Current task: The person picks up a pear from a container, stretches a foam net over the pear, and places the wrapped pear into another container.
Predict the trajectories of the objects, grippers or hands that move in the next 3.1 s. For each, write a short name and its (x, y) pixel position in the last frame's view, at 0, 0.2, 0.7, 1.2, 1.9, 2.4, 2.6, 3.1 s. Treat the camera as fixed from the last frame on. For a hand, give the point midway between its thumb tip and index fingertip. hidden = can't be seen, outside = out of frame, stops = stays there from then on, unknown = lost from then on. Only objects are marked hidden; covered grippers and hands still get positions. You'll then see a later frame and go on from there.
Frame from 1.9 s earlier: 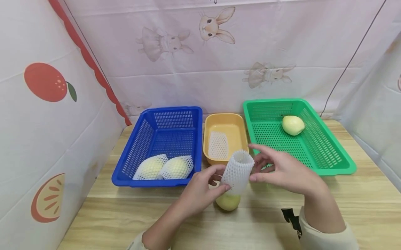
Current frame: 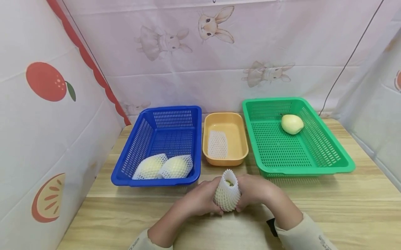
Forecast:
yellow pear: (227, 198) (227, 197) (224, 174) (219, 165) (212, 155) (211, 158) (207, 151) (179, 141)
white foam net: (227, 192) (228, 191) (221, 168) (217, 160) (214, 157) (211, 154) (206, 148) (176, 140)
left hand: (223, 197) (226, 194) (221, 168) (215, 160) (211, 158) (207, 155) (201, 154) (179, 168)
right hand: (233, 201) (232, 200) (228, 165) (222, 168) (221, 169) (210, 154) (204, 146) (171, 141)

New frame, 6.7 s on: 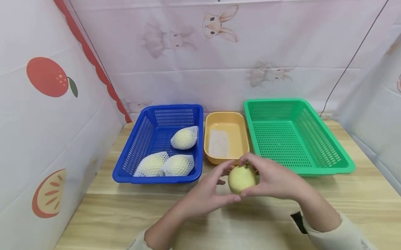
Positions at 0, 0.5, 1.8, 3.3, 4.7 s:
yellow pear: (242, 180) (231, 188) (225, 194) stops
white foam net: (219, 144) (219, 144) (218, 140) (225, 165) (225, 164)
left hand: (235, 177) (232, 182) (228, 187) (220, 169) (204, 159)
right hand: (237, 181) (227, 190) (210, 149) (229, 173) (237, 159)

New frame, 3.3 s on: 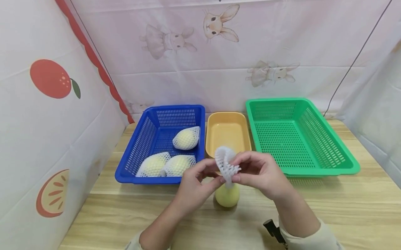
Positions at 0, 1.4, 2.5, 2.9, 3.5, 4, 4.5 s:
white foam net: (227, 165) (226, 165) (228, 173) (230, 181) (234, 184) (230, 169) (223, 156)
left hand: (222, 170) (205, 159) (223, 174) (224, 178) (225, 176) (215, 169) (216, 170)
right hand: (230, 173) (239, 159) (227, 176) (229, 183) (234, 186) (233, 171) (225, 174)

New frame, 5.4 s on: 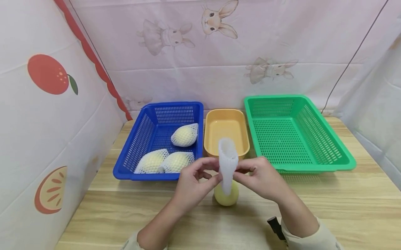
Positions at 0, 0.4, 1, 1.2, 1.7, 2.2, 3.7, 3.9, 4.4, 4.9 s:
yellow pear: (226, 193) (226, 193) (226, 193) (226, 193) (226, 194) (227, 194) (219, 163) (215, 159) (201, 151) (167, 135)
white foam net: (227, 163) (225, 163) (227, 170) (227, 173) (230, 183) (229, 183) (216, 156) (214, 154) (201, 146) (167, 133)
left hand: (217, 168) (212, 165) (214, 170) (215, 171) (226, 181) (224, 185) (218, 166) (220, 168) (205, 156) (186, 165)
right hand: (225, 175) (230, 173) (236, 180) (237, 183) (231, 184) (233, 190) (227, 162) (226, 160) (206, 151) (166, 134)

